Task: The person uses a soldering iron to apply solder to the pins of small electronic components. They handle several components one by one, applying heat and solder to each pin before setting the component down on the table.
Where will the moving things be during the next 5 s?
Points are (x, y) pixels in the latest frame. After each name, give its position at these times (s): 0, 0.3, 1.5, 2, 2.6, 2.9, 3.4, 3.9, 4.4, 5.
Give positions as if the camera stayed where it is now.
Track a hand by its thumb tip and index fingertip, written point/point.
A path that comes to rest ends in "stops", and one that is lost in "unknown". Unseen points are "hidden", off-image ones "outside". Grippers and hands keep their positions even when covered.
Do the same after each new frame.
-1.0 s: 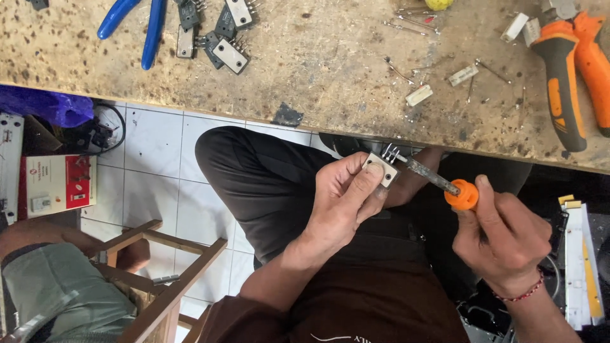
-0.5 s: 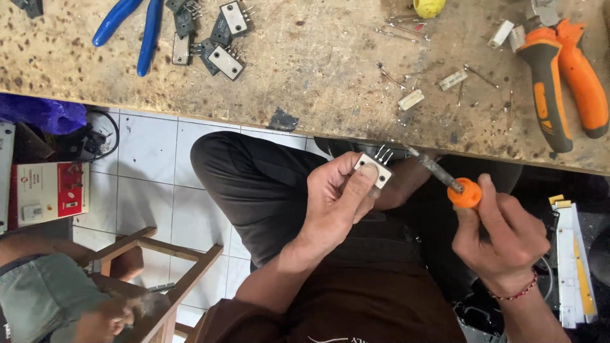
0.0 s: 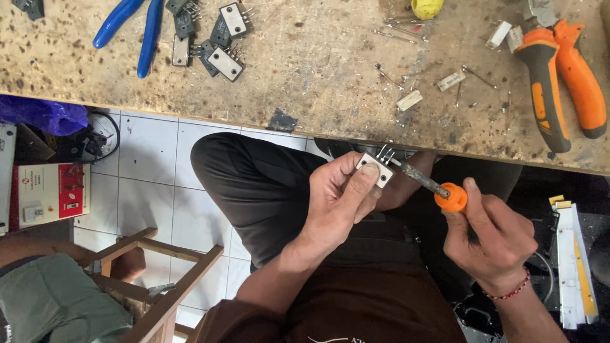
orange-handled soldering iron: (449, 196) (446, 192) (460, 193) (459, 190) (457, 190) (471, 188) (435, 160) (469, 157) (461, 188) (455, 189)
three-pin power transistor: (375, 170) (373, 168) (367, 158) (366, 156) (366, 158) (361, 163) (379, 188) (395, 182) (359, 152) (361, 151)
left hand: (373, 169)/(378, 185) (372, 167)/(374, 185) (369, 157)/(347, 181) (368, 158)/(355, 176) (367, 158)/(356, 175) (361, 161)/(363, 171) (383, 206)/(373, 204) (402, 192)/(398, 203) (363, 153)/(354, 166) (365, 150)/(355, 162)
right hand: (452, 201)/(467, 182) (449, 196)/(463, 179) (465, 199)/(478, 180) (458, 195)/(476, 174) (455, 198)/(473, 175) (477, 199)/(490, 172) (406, 191)/(399, 152) (409, 180)/(416, 159) (467, 206)/(481, 171) (462, 202)/(476, 172)

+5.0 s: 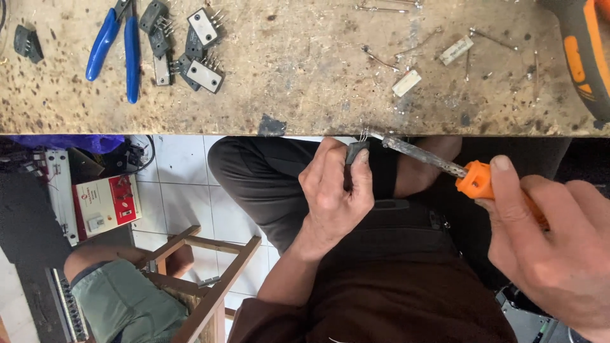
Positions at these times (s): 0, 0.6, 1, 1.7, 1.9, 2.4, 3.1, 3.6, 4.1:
orange-handled soldering iron: (474, 179) (473, 181) (478, 167) (455, 188) (449, 194) (428, 214) (457, 192) (502, 212) (498, 222)
three-pin power transistor: (356, 151) (356, 149) (356, 149) (357, 150) (359, 151) (359, 156) (341, 163) (335, 160) (355, 180)
left hand: (360, 149)/(351, 163) (361, 151)/(352, 165) (359, 151)/(352, 169) (362, 153)/(357, 161) (364, 152)/(357, 160) (364, 157)/(357, 156) (343, 163)/(339, 167) (335, 163)/(338, 186) (354, 182)/(360, 191)
right hand: (485, 192)/(497, 158) (480, 193)/(495, 162) (482, 179)/(502, 150) (464, 205)/(473, 169) (462, 219)/(455, 179) (445, 229)/(431, 258) (468, 211)/(480, 183) (522, 224)/(544, 215) (502, 225)/(528, 207)

